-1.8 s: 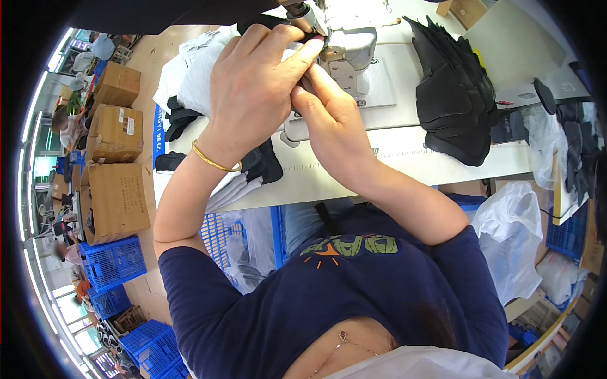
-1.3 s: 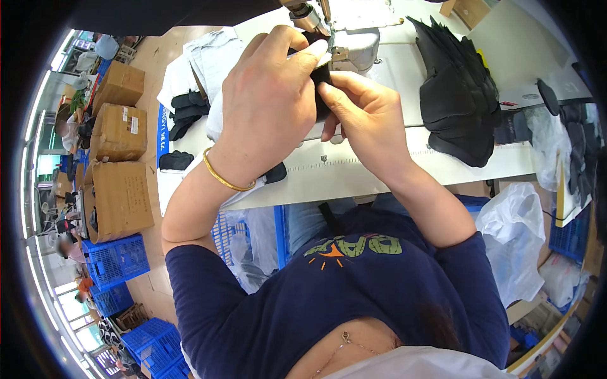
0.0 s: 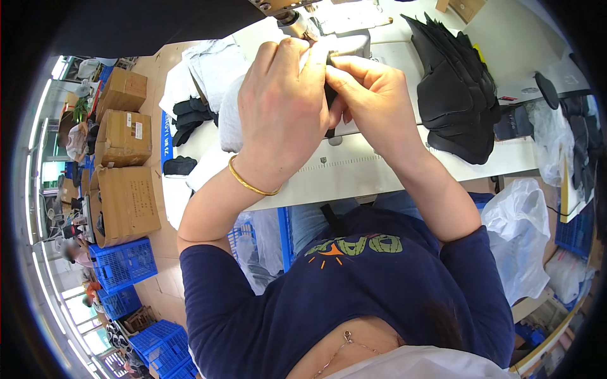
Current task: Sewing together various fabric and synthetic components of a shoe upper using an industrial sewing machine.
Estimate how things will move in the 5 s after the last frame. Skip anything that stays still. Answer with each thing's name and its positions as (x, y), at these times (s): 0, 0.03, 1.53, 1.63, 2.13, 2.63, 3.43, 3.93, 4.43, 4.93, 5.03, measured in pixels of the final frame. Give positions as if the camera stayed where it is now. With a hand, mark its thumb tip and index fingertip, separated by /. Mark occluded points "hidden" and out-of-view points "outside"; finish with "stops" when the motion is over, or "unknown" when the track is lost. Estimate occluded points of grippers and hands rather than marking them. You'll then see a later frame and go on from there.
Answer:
black shoe tongue with white lining: (280, 95) (279, 95) (330, 169) (330, 170) (329, 167) (273, 145) (222, 158) (228, 162) (228, 162) hidden hidden
thick stack of sewn white and black tongues: (235, 168) (235, 168) (235, 168) (235, 168) (235, 168) (233, 167) (232, 166) (244, 171) (240, 169) (250, 176) (241, 184)
small stack of sewn white and black tongues: (177, 188) (177, 188) (177, 188) (177, 188) (177, 188) (177, 188) (177, 188) (181, 193) (183, 202) (228, 174) (216, 187)
left hand: (311, 74)/(327, 49) (311, 74)/(328, 49) (303, 162)/(316, 131) (304, 156)/(317, 130) (308, 153)/(309, 125) (262, 151)/(243, 124) (240, 175)/(212, 146) (190, 162)/(167, 150) (178, 189)/(174, 180) (236, 156)/(235, 129) (222, 155)/(206, 127)
right hand: (328, 70)/(313, 78) (329, 70)/(313, 78) (348, 136)/(342, 128) (349, 136)/(343, 129) (362, 136)/(355, 121) (374, 131)/(375, 103) (329, 146)/(325, 132) (276, 180)/(283, 146) (285, 178)/(286, 146) (223, 120)/(216, 84) (192, 152)/(193, 128)

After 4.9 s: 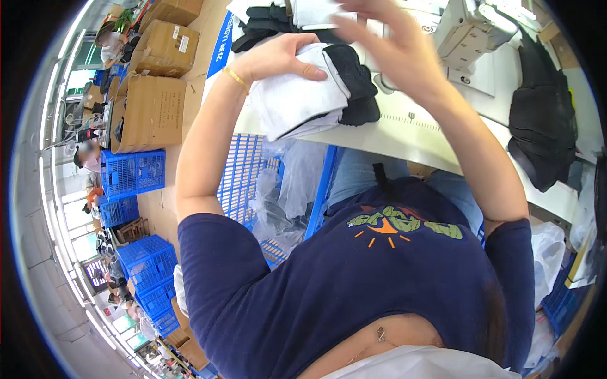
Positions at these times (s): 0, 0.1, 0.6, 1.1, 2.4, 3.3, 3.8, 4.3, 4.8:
thick stack of sewn white and black tongues: (322, 104) (313, 108) (313, 137) (398, 137) hidden hidden hidden hidden hidden
small stack of sewn white and black tongues: (302, 92) (289, 100) (307, 126) (433, 172) hidden hidden hidden hidden hidden
fanned pile of white linings with black ends: (289, 19) (289, 19) (289, 19) (289, 19) (289, 19) outside outside outside outside
white lining piece with black end: hidden hidden hidden hidden hidden hidden outside (349, 9) (332, 19)
black synthetic tongue panel: hidden hidden hidden hidden hidden hidden (549, 111) (554, 127) (528, 104)
left hand: (317, 76)/(321, 49) (302, 69)/(292, 34) (269, 152)/(307, 135) (391, 174)/(386, 135) (473, 223)/(492, 215) (283, 11)/outside outside (346, 18)/(324, 3) (342, 26)/(340, 17)
right hand: (338, 24)/outside (274, 49)/(278, 28) (292, 133)/(325, 107) (427, 211)/(474, 127) (535, 269)/(543, 276) (333, 27)/outside (389, 73)/(387, 48) (538, 100)/(544, 87) (536, 102)/(539, 94)

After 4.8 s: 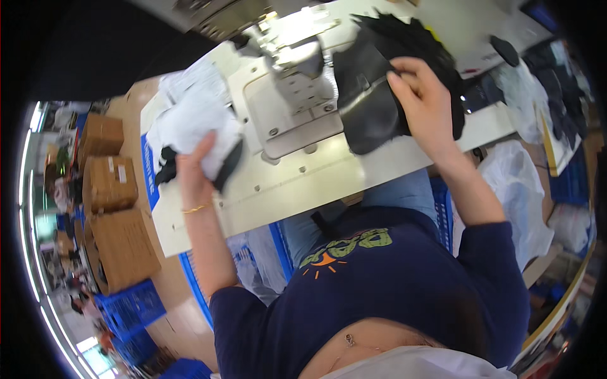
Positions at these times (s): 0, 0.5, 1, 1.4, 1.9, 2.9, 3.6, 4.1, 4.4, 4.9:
white lining piece with black end: (201, 135) (252, 151) (254, 137) (252, 125) (239, 87) (239, 73) (230, 66) (237, 68) (233, 69) (240, 68)
black synthetic tongue panel: (368, 95) (285, 168) (288, 159) (282, 146) (249, 99) (248, 83) (259, 69) (265, 68) (262, 66) (263, 61)
left hand: (212, 134)/(209, 123) (258, 153)/(245, 132) (253, 140)/(241, 123) (251, 126)/(240, 112) (228, 70)/(227, 62) (223, 45)/(227, 46) (256, 101)/(266, 75) (267, 98)/(274, 72) (264, 95)/(272, 70) (260, 87)/(268, 62)
right hand: (390, 77)/(391, 65) (323, 155)/(317, 148) (329, 152)/(315, 143) (330, 145)/(318, 149) (298, 94)/(288, 106) (290, 74)/(281, 87) (285, 84)/(273, 83) (278, 94)/(267, 93) (277, 98)/(262, 86) (270, 105)/(258, 73)

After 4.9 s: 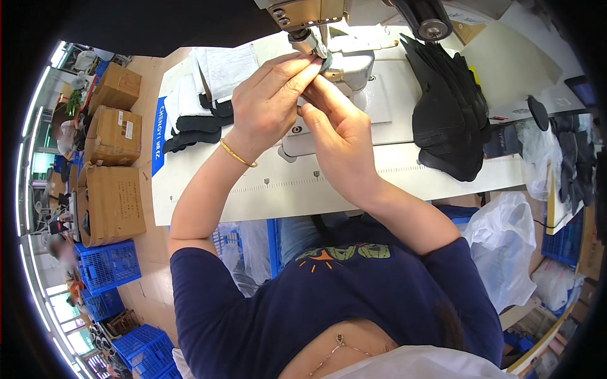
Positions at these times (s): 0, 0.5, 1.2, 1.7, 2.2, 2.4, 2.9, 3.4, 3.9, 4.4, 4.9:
white lining piece with black end: (289, 62) (287, 62) (295, 75) (296, 86) (310, 92) (312, 90) (307, 79) (301, 75) (308, 77) stops
black synthetic tongue panel: (321, 64) (316, 63) (317, 72) (315, 91) (331, 103) (331, 101) (327, 90) (325, 88) (330, 87) (327, 80) (324, 75)
left hand: (301, 85)/(317, 63) (299, 82)/(316, 60) (299, 87)/(314, 63) (302, 91)/(319, 68) (314, 95)/(316, 85) (315, 93)/(319, 77) (314, 114)/(333, 89) (314, 117)/(332, 88) (314, 103)/(330, 78) (314, 107)/(327, 81) (319, 118)/(330, 89)
right hand: (308, 106)/(303, 70) (312, 98)/(300, 73) (296, 100)/(298, 109) (310, 105)/(306, 117) (331, 99)/(325, 110) (333, 95)/(328, 107) (340, 108)/(329, 105) (342, 108)/(330, 102) (341, 91)/(328, 89) (333, 106)/(318, 93) (335, 111)/(316, 103)

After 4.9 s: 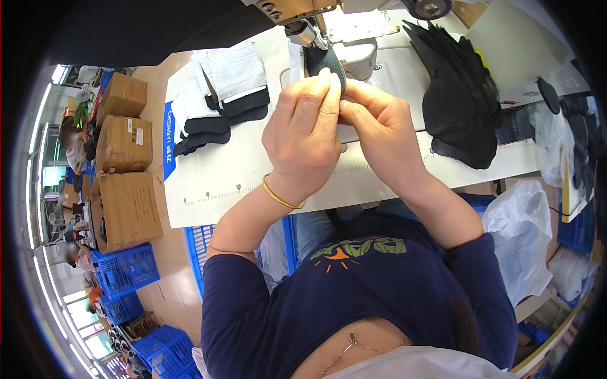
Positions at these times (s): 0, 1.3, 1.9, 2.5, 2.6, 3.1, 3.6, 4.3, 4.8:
white lining piece with black end: (313, 66) (300, 56) (286, 48) (245, 61) (239, 64) (239, 64) (243, 84) (272, 114) (279, 109)
black synthetic tongue panel: (327, 66) (323, 55) (315, 52) (289, 51) (289, 50) (289, 50) (313, 72) (305, 83) (332, 105)
left hand: (327, 111)/(334, 80) (318, 87)/(323, 58) (321, 78)/(325, 55) (295, 84)/(313, 55) (296, 84)/(316, 56) (304, 87)/(320, 58) (292, 83)/(324, 55) (317, 100)/(333, 70) (320, 82)/(333, 59)
right hand: (342, 103)/(321, 95) (309, 100)/(304, 73) (313, 85)/(300, 78) (295, 95)/(289, 87) (294, 85)/(284, 94) (297, 84)/(284, 93) (310, 93)/(298, 103) (330, 90)/(320, 104) (335, 77)/(326, 97)

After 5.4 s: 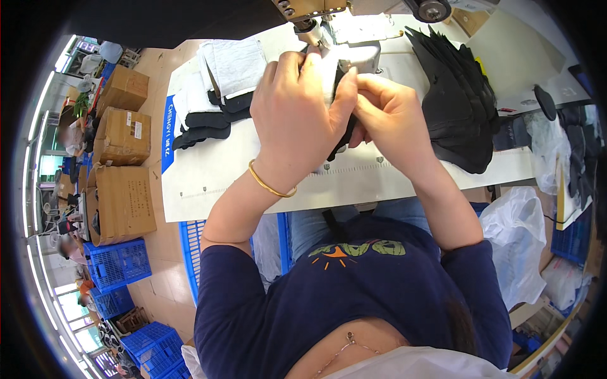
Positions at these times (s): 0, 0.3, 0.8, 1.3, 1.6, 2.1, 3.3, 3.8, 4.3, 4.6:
white lining piece with black end: (318, 90) (285, 112) (233, 152) (193, 190) stops
black synthetic tongue panel: (340, 109) (281, 136) (188, 163) (206, 176) stops
white lining piece with black end: (237, 71) (237, 71) (237, 71) (240, 75) (237, 77) (291, 126) (288, 115) (288, 77) (291, 60) (292, 61)
black synthetic tongue panel: hidden (446, 108) (452, 100) (444, 103) (431, 99) (339, 148) (323, 151) (305, 95) (303, 71) (303, 73)
left hand: (342, 80)/(318, 53) (269, 120)/(283, 100) (185, 172)/(187, 144) (233, 74)/(219, 73) (248, 85)/(235, 78) (316, 158)/(310, 136) (286, 115)/(274, 96) (274, 55)/(276, 44) (272, 26)/(279, 26) (273, 24)/(277, 26)
right hand: (348, 94)/(339, 101) (335, 127)/(330, 111) (451, 78)/(455, 49) (445, 67)/(449, 63) (458, 90)/(460, 80) (360, 130)/(351, 111) (364, 150)/(350, 147) (348, 95)/(334, 101) (346, 70)/(332, 82) (346, 72)/(333, 81)

